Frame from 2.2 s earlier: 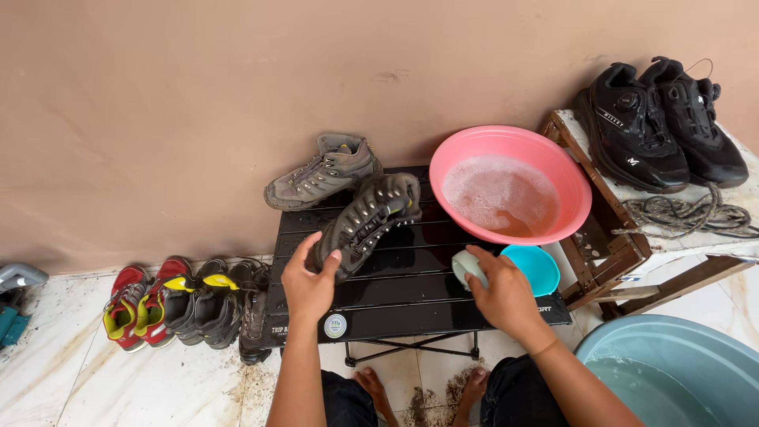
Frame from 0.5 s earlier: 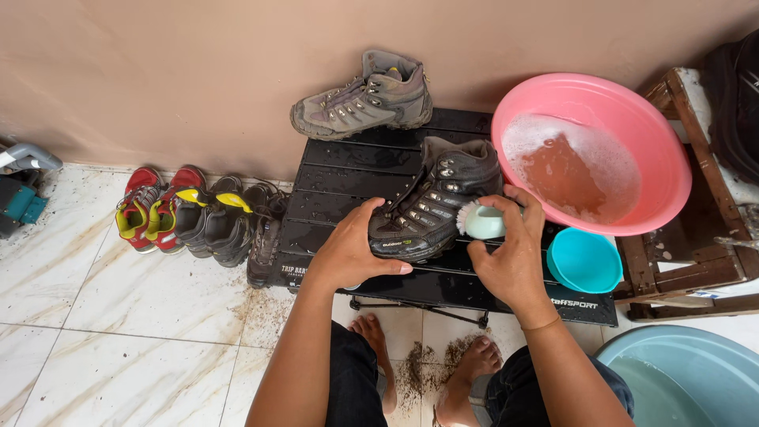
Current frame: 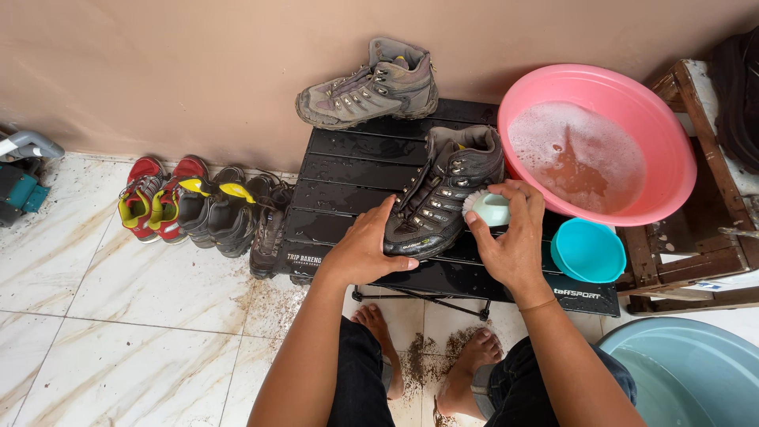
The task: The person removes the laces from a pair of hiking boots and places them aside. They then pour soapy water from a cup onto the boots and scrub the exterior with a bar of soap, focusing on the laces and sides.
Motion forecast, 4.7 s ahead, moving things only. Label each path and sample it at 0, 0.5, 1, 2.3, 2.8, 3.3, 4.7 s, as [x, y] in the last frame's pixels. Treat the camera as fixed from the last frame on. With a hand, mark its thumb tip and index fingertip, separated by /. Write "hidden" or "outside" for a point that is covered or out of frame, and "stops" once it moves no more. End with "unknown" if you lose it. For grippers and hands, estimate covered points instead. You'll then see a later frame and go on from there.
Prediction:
dark wet hiking boot with yellow-patterned sole: [441, 195] [445, 200] [446, 197] [433, 183] [423, 184] [437, 198] [435, 182]
mint green round scrub brush: [487, 209] [480, 211] [483, 209] [526, 198] [521, 201] [474, 205] [459, 229]
left hand: [417, 268]/[391, 195] [412, 284]/[407, 195] [414, 281]/[406, 191] [372, 205]/[388, 190] [343, 187]/[388, 199] [421, 216]/[409, 188] [407, 185]/[403, 148]
right hand: [468, 212]/[492, 187] [462, 213]/[485, 192] [465, 211]/[487, 190] [533, 193]/[536, 178] [521, 197]/[534, 179] [455, 210]/[487, 180] [445, 250]/[454, 215]

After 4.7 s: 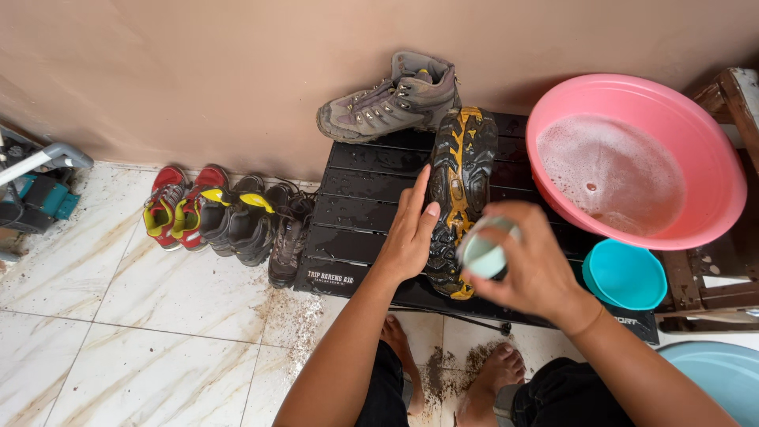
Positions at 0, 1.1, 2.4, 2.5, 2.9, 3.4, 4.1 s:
dark wet hiking boot with yellow-patterned sole: [459, 199] [472, 197] [486, 190] [484, 187] [485, 185] [478, 188] [468, 190]
mint green round scrub brush: [484, 249] [483, 278] [475, 290] [501, 254] [475, 287] [472, 279] [484, 265]
left hand: [429, 203]/[425, 164] [449, 209]/[437, 169] [461, 210]/[467, 177] [463, 212]/[463, 178] [460, 215]/[450, 181] [453, 218]/[449, 182] [443, 227]/[439, 188]
right hand: [468, 270]/[479, 234] [453, 294]/[464, 278] [452, 305]/[452, 288] [476, 263]/[488, 251] [452, 306]/[450, 284] [456, 303]/[452, 278] [456, 281]/[467, 247]

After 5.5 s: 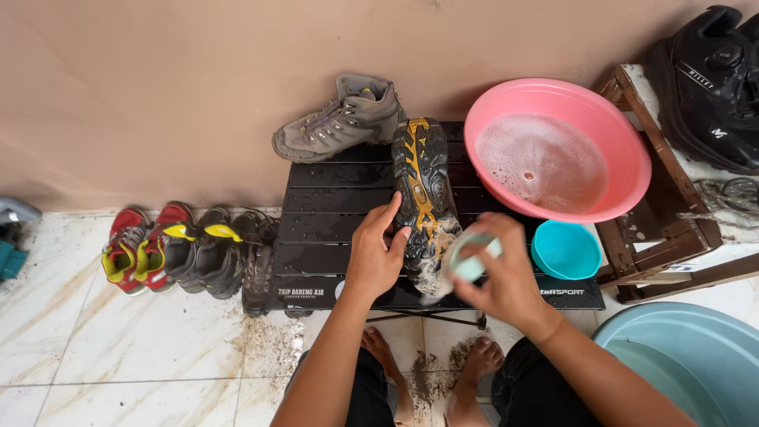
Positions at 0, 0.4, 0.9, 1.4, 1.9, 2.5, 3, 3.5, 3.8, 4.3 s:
dark wet hiking boot with yellow-patterned sole: [425, 199] [429, 200] [420, 194] [423, 193] [423, 193] [407, 206] [398, 221] [394, 233] [399, 224] [393, 245]
mint green round scrub brush: [472, 256] [447, 306] [446, 280] [434, 256] [438, 248] [471, 244] [463, 248] [460, 251] [468, 231] [467, 259]
left hand: [404, 228]/[397, 194] [406, 228]/[400, 193] [401, 228]/[403, 195] [411, 228]/[408, 199] [416, 223]/[413, 198] [415, 246]/[407, 234] [398, 274]/[425, 213] [412, 274]/[430, 213] [405, 240]/[429, 208] [401, 282]/[421, 224]
right hand: [451, 274]/[463, 255] [431, 329]/[433, 317] [428, 301]/[437, 282] [416, 270]/[427, 252] [420, 265]/[434, 250] [448, 258]/[465, 243] [442, 265]/[452, 247] [441, 268]/[448, 244] [450, 246]/[462, 224] [451, 276]/[465, 240]

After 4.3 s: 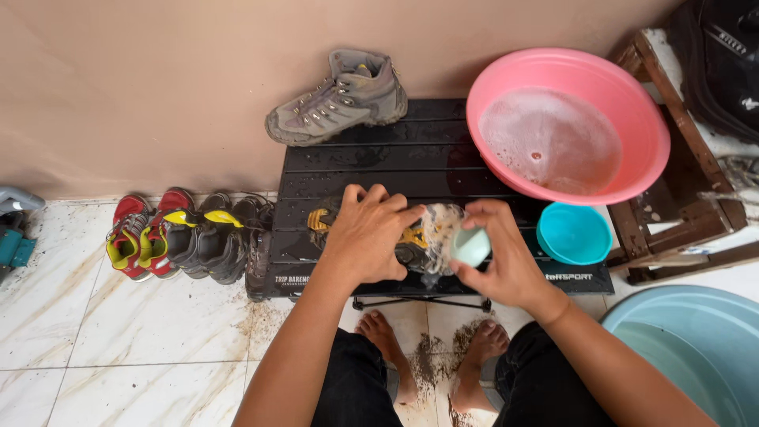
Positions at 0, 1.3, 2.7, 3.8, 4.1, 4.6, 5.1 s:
mint green round scrub brush: [467, 246] [455, 230] [440, 266] [476, 231] [472, 232] [482, 226] [479, 213]
right hand: [450, 264]/[465, 226] [435, 247]/[448, 224] [420, 292]/[418, 266] [455, 250]/[456, 222] [451, 252]/[454, 226] [461, 243]/[465, 218] [457, 224]/[464, 205]

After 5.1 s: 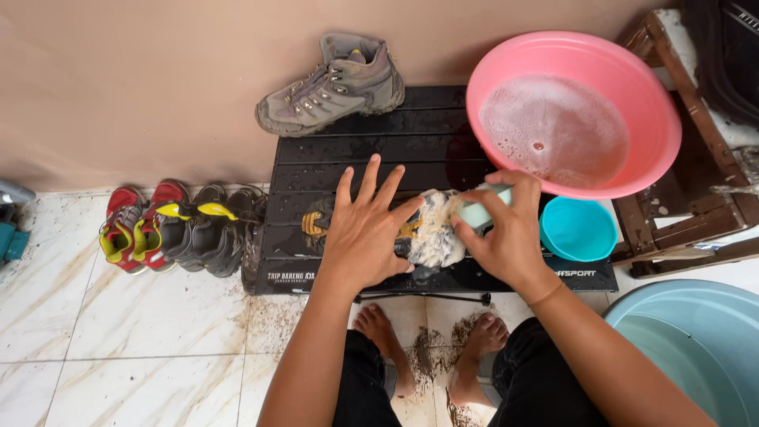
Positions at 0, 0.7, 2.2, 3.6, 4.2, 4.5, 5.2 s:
dark wet hiking boot with yellow-patterned sole: [387, 228] [386, 233] [381, 219] [372, 219] stops
mint green round scrub brush: [480, 208] [461, 249] [443, 270] [469, 226] [450, 273] [462, 248] [460, 255]
right hand: [458, 219]/[465, 199] [439, 273]/[441, 248] [429, 293]/[422, 281] [448, 244]/[452, 215] [432, 298]/[428, 283] [439, 270]/[443, 245] [438, 277]/[439, 252]

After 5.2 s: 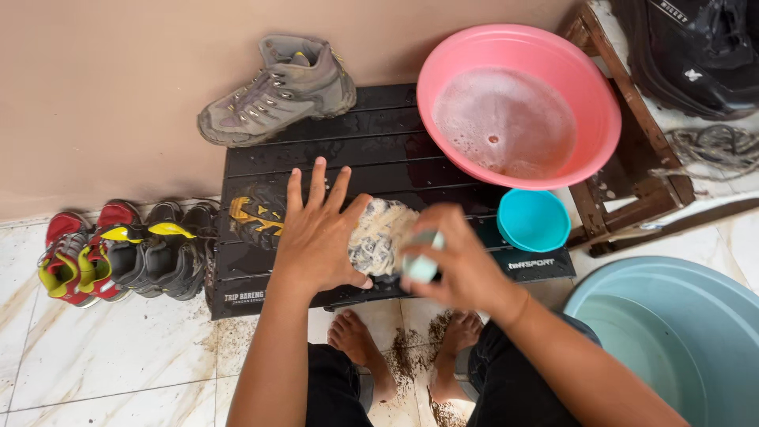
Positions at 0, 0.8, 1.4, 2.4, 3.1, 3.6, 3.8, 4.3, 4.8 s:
mint green round scrub brush: [421, 259] [413, 274] [434, 235] [440, 223] [438, 224] [441, 216] [428, 246] [425, 248] [419, 246]
right hand: [401, 283]/[400, 257] [399, 301]/[392, 282] [414, 253]/[416, 228] [424, 244]/[441, 223] [419, 245]/[436, 231] [425, 236]/[442, 222] [412, 272]/[429, 254] [408, 272]/[425, 254] [401, 273]/[415, 250]

